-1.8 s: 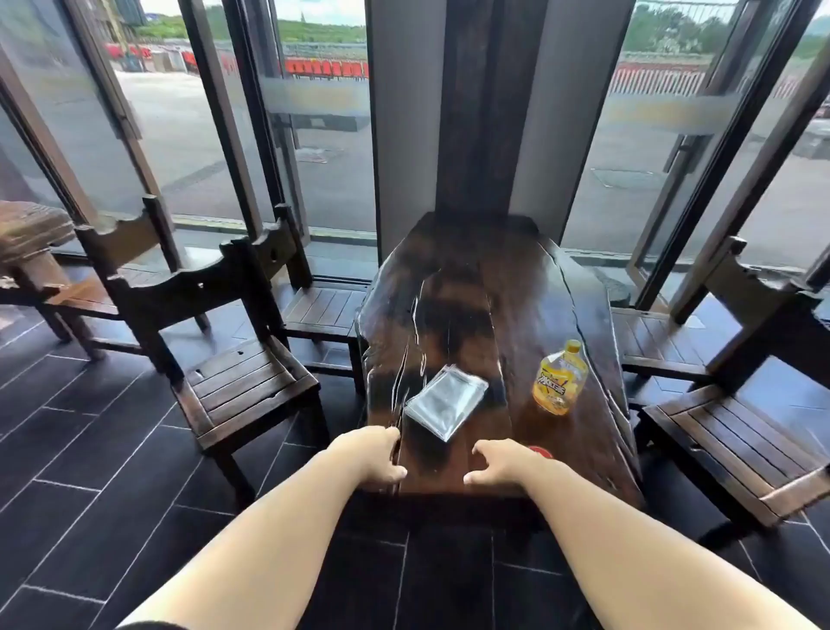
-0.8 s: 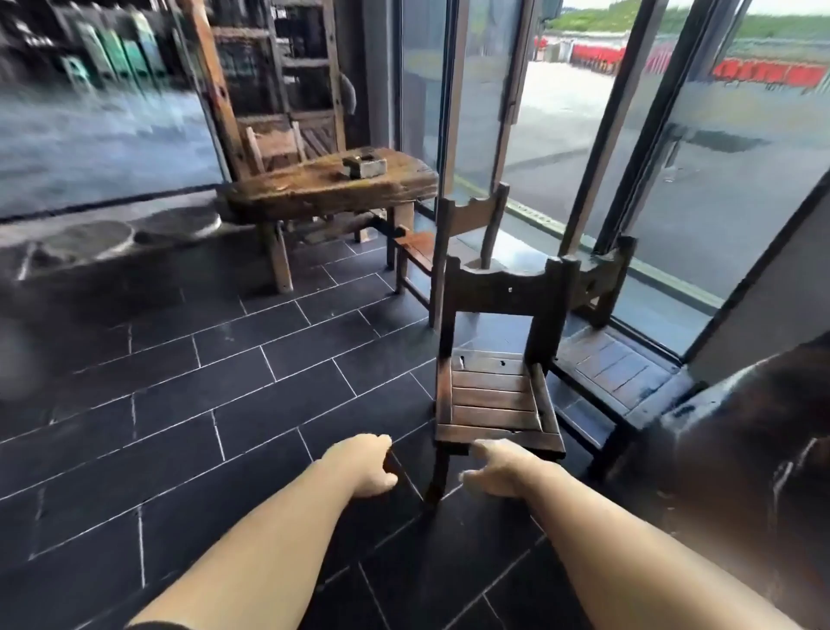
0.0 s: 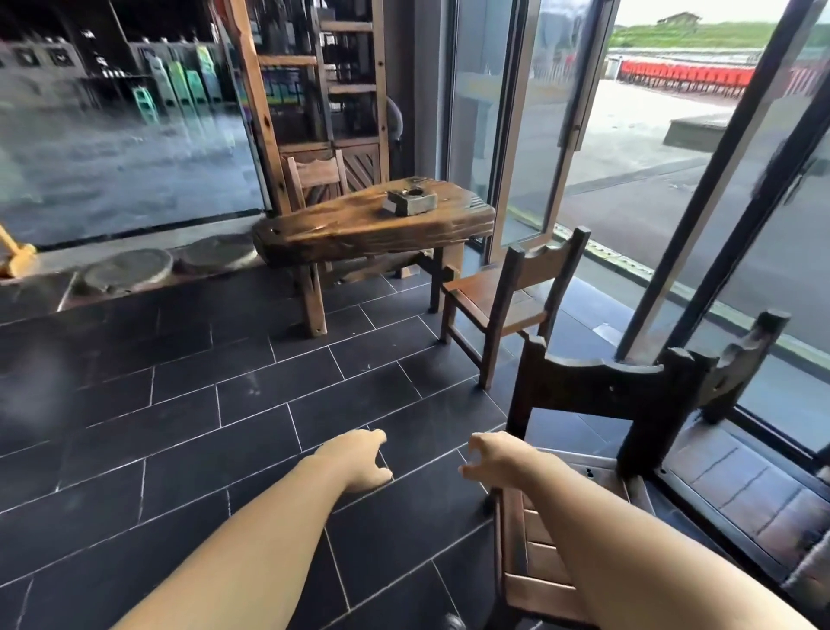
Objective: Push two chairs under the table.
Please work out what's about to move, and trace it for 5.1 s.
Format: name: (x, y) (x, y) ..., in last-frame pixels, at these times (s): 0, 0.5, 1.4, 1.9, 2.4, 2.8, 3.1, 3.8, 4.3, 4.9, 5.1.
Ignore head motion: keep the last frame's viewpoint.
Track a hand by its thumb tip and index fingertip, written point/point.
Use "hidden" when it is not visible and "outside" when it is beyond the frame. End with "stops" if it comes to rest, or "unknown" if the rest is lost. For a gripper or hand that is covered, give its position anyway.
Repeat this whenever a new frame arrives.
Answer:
dark wooden chair with slatted seat: (584, 448) (584, 448) (584, 448) (584, 448) (584, 448) (584, 448) (584, 448) (584, 448) (574, 517) stops
left hand: (388, 468)/(382, 440) (420, 344)/(416, 331) (468, 253)/(472, 251) (545, 242)/(548, 240) (634, 269)/(647, 271) (687, 288)/(703, 300) (674, 310)/(691, 325) (626, 345)/(642, 366) (613, 356)/(629, 378) (609, 367)/(633, 381) (611, 366)/(634, 383)
right hand: (459, 471)/(475, 457) (466, 348)/(476, 346) (496, 261)/(509, 274) (565, 253)/(577, 263) (650, 280)/(661, 295) (679, 300)/(687, 318) (655, 310)/(653, 334) (603, 345)/(588, 369) (595, 353)/(570, 368) (595, 365)/(568, 373) (595, 366)/(568, 372)

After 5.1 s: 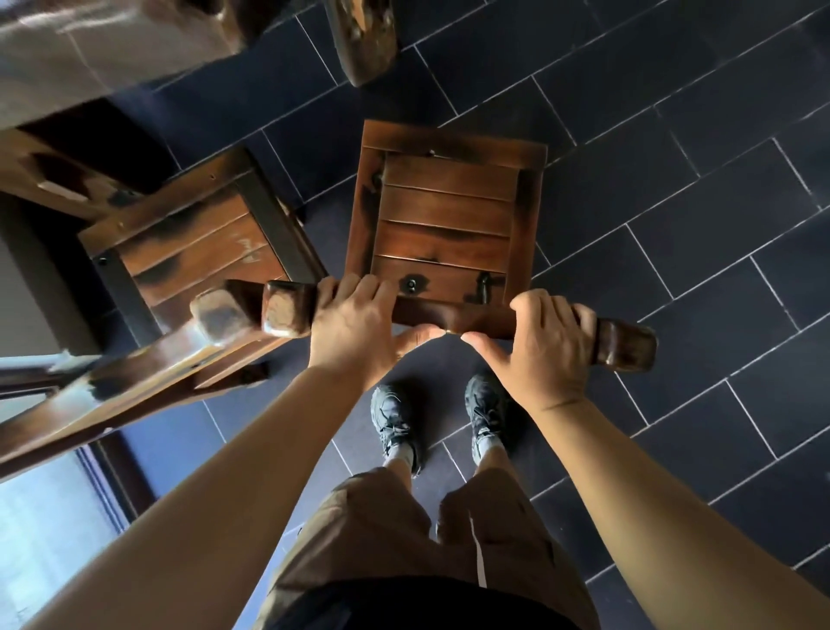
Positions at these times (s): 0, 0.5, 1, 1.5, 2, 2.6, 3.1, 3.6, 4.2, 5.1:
dark wooden chair with slatted seat: (444, 253) (431, 231) (414, 202) (405, 185) (396, 179) (380, 155) (358, 124) (340, 101) (329, 85) (330, 88)
left hand: (433, 322)/(382, 305) (435, 304)/(387, 297) (439, 273)/(391, 274) (443, 244)/(392, 261) (438, 222)/(391, 248) (415, 189)/(369, 212) (388, 144)/(342, 174) (361, 97)/(317, 130) (341, 65)/(301, 105) (337, 57)/(295, 87)
right hand: (469, 322)/(523, 315) (474, 294)/(527, 279) (474, 253)/(522, 224) (471, 219)/(510, 187) (463, 207)/(499, 165) (440, 173)/(475, 134) (411, 125)/(445, 90) (383, 85)/(416, 49) (363, 55)/(396, 20) (360, 44)/(384, 10)

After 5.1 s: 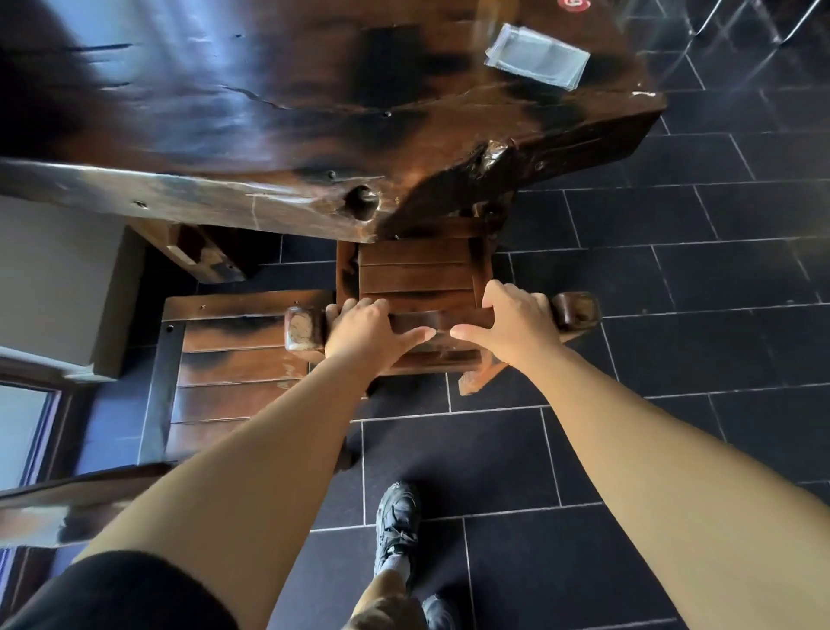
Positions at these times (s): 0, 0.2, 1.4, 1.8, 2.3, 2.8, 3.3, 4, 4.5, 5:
dark wooden chair with slatted seat: (421, 299) (423, 305) (420, 317) stops
wooden chair with dark-edged slatted seat: (227, 396) (227, 396) (227, 396) (227, 396) (227, 396) (226, 415) (228, 406) (229, 360) (230, 330) (230, 319)
left hand: (430, 329)/(389, 322) (416, 353)/(390, 313) (158, 606)/(152, 503) outside outside (39, 563)/(40, 502) (49, 530)/(38, 503) (82, 438)/(61, 416) (96, 383)/(75, 365) (105, 357)/(84, 344)
right hand: (453, 326)/(484, 306) (470, 349)/(484, 306) (229, 619)/(295, 496) outside/(61, 519) outside/(70, 524) (78, 553)/(163, 500) (106, 524)/(174, 489) (135, 435)/(186, 409) (138, 382)/(188, 356) (145, 356)/(198, 331)

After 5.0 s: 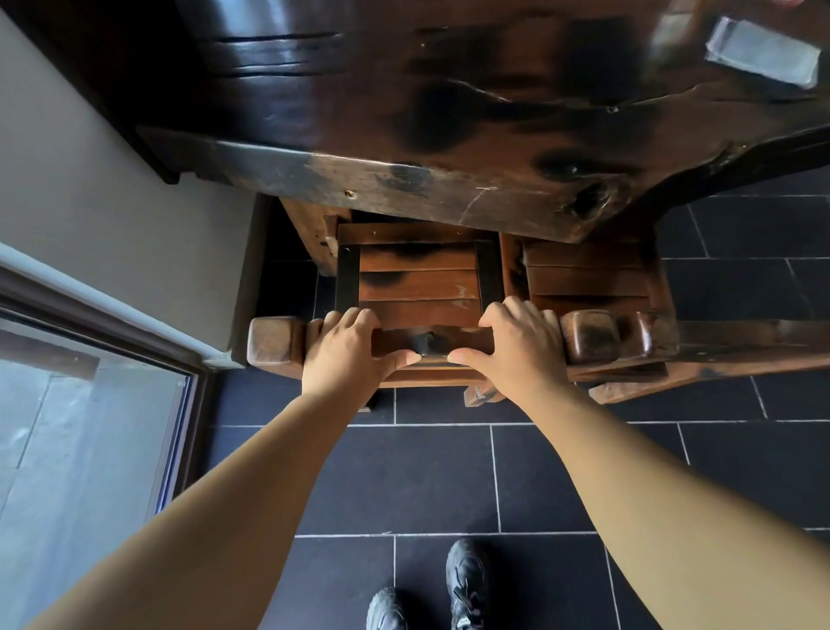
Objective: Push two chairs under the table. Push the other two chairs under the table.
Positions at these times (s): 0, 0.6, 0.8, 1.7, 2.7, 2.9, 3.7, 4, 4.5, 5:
wooden chair with dark-edged slatted seat: (420, 312) (419, 313) (451, 332) stops
left hand: (414, 348)/(376, 333) (410, 364)/(386, 320) (404, 405)/(390, 348) outside/(466, 550) outside outside outside outside outside outside
right hand: (450, 350)/(487, 326) (462, 357)/(482, 316) (466, 403)/(485, 347) outside/(645, 621) outside outside outside outside outside outside

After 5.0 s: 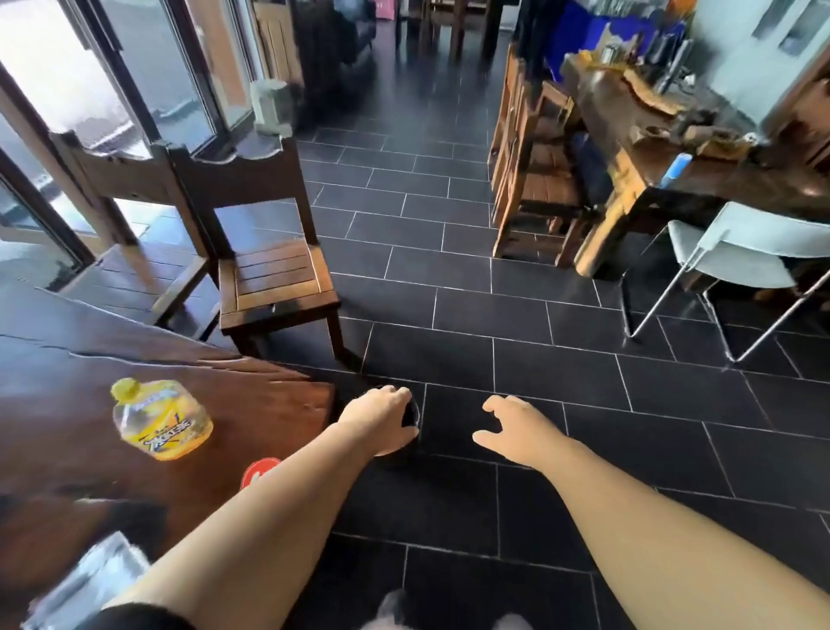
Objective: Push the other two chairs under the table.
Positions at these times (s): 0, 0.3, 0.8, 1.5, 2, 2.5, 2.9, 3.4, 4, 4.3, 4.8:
left hand: (416, 429)/(405, 400) (448, 338)/(433, 320) (466, 241)/(449, 233) (391, 159)/(377, 155) (352, 129)/(338, 130) (316, 111)/(302, 114) (260, 115)/(247, 122) (224, 132)/(217, 143) (247, 144)/(251, 156) (250, 159)/(262, 172) (248, 164)/(266, 170)
right hand: (476, 430)/(486, 406) (496, 330)/(499, 316) (505, 228)/(502, 221) (414, 148)/(412, 146) (373, 122)/(370, 122) (328, 101)/(323, 102) (267, 102)/(258, 104) (218, 124)/(204, 131) (229, 143)/(222, 155) (238, 154)/(226, 173) (234, 160)/(219, 181)

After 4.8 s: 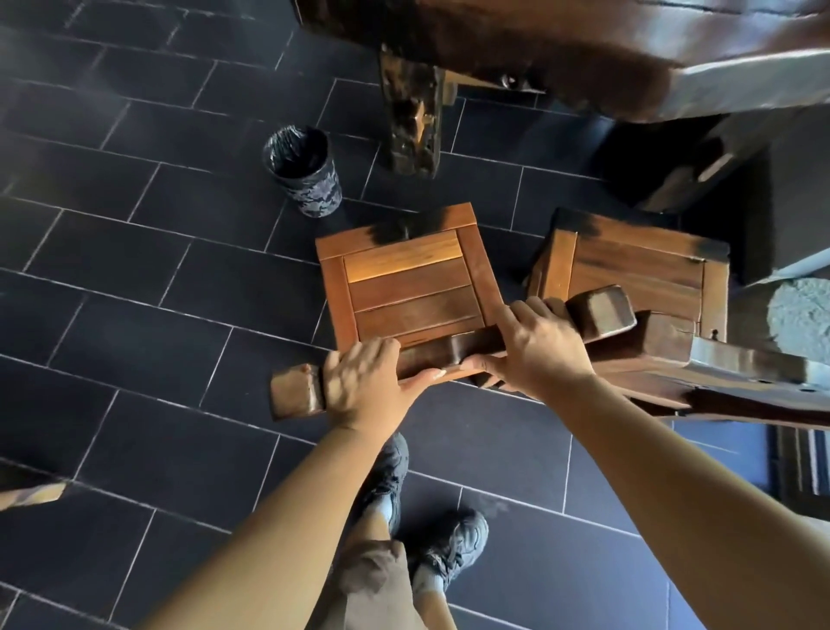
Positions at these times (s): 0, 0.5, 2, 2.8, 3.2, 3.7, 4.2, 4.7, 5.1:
wooden chair with one pale seat slat: (415, 309) (428, 303) (457, 263) (466, 180) (467, 155) (469, 131) (473, 121) (471, 113) (477, 133)
left hand: (436, 369)/(391, 365) (428, 354)/(384, 339) (435, 291)/(394, 258) (456, 185)/(419, 165) (461, 158)/(423, 140) (468, 133)/(429, 124) (469, 131)/(429, 121) (434, 144)/(430, 117) (434, 193)/(434, 143)
right hand: (469, 359)/(500, 314) (459, 352)/(504, 321) (460, 299)/(506, 284) (478, 193)/(512, 175) (479, 164)/(517, 156) (487, 142)/(519, 139) (487, 145)/(522, 134) (500, 154)/(520, 141) (533, 192)/(562, 149)

